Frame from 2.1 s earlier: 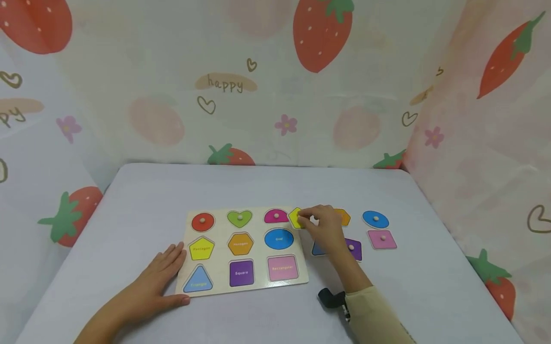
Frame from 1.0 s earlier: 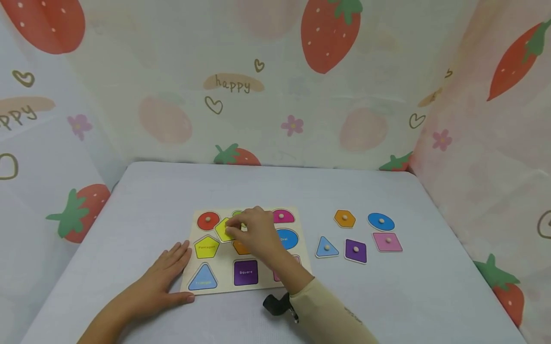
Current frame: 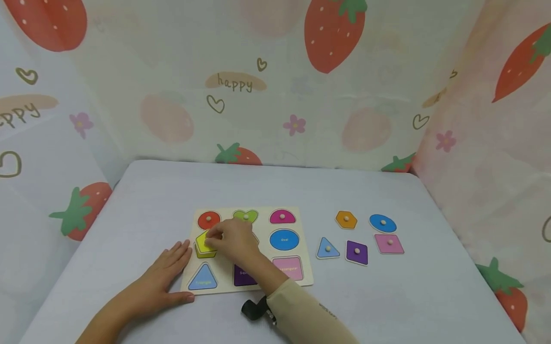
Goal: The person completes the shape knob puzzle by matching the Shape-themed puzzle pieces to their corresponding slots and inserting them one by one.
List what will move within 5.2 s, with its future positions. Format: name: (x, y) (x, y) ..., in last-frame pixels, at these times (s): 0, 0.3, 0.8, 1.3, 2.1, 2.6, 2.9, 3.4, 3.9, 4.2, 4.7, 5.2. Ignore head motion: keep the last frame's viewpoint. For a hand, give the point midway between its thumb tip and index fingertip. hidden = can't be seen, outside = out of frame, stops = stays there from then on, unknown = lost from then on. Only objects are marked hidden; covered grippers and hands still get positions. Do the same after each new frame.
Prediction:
right hand: (208, 234) (207, 235) (206, 237) (206, 238) (210, 233) (242, 228) (268, 224) (308, 220) (336, 210) stops

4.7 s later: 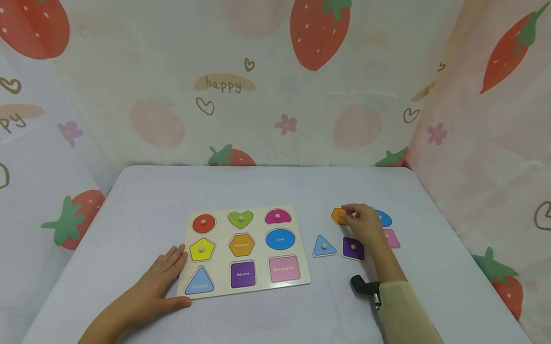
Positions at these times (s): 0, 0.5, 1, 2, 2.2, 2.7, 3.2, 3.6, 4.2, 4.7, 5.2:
orange hexagon puzzle piece: (341, 216) (341, 216) (339, 216) (335, 218) (332, 219) (321, 219) (293, 219) (275, 222) (248, 228) (243, 238) (241, 243)
right hand: (334, 208) (333, 210) (332, 211) (327, 212) (325, 213) (314, 214) (289, 215) (272, 216) (247, 225) (242, 233) (240, 236)

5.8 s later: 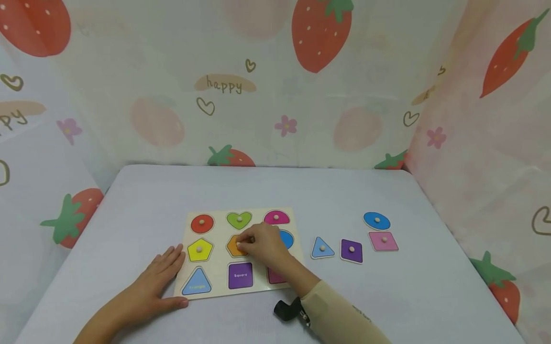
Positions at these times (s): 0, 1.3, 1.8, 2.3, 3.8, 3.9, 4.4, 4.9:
right hand: (236, 238) (236, 238) (237, 238) (243, 232) (326, 193) (333, 192) (359, 197) (365, 212)

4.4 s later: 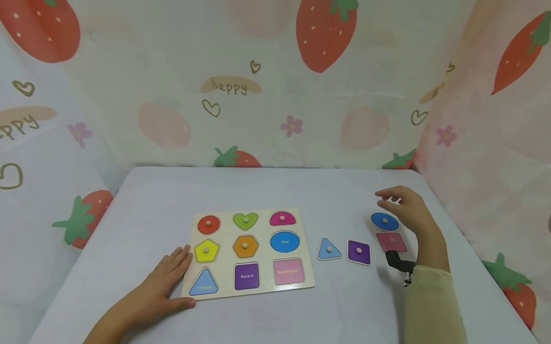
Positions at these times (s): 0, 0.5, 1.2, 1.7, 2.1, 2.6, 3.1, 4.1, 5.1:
blue oval puzzle piece: (385, 222) (385, 222) (384, 221) (384, 221) (375, 210) (368, 196) (347, 193) (293, 221) (283, 240)
right hand: (366, 197) (372, 212) (373, 218) (372, 216) (365, 207) (359, 193) (339, 191) (289, 217) (281, 234)

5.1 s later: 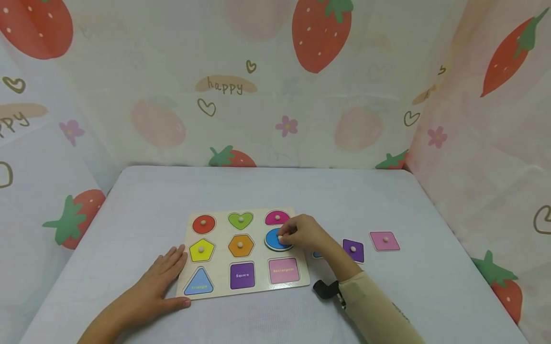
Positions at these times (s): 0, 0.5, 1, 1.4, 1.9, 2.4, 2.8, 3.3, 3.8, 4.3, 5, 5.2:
light blue triangle puzzle piece: (317, 254) (317, 254) (317, 254) (317, 254) (317, 254) (317, 254) (317, 254) (322, 248) (322, 248) (322, 246) (319, 239) (318, 237)
right hand: (276, 234) (276, 235) (275, 235) (275, 235) (283, 236) (308, 235) (314, 239) (316, 241) (316, 243) (317, 243) (316, 239) (314, 237)

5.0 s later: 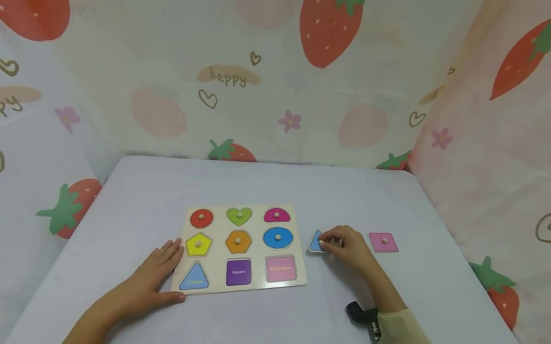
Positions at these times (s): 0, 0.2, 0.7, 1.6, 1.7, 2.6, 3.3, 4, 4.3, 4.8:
light blue triangle puzzle piece: (319, 243) (319, 241) (308, 242) (272, 247) (268, 248) (230, 256) (200, 269) (192, 279) stops
right hand: (314, 238) (313, 236) (301, 236) (270, 239) (266, 240) (231, 247) (202, 260) (195, 270) stops

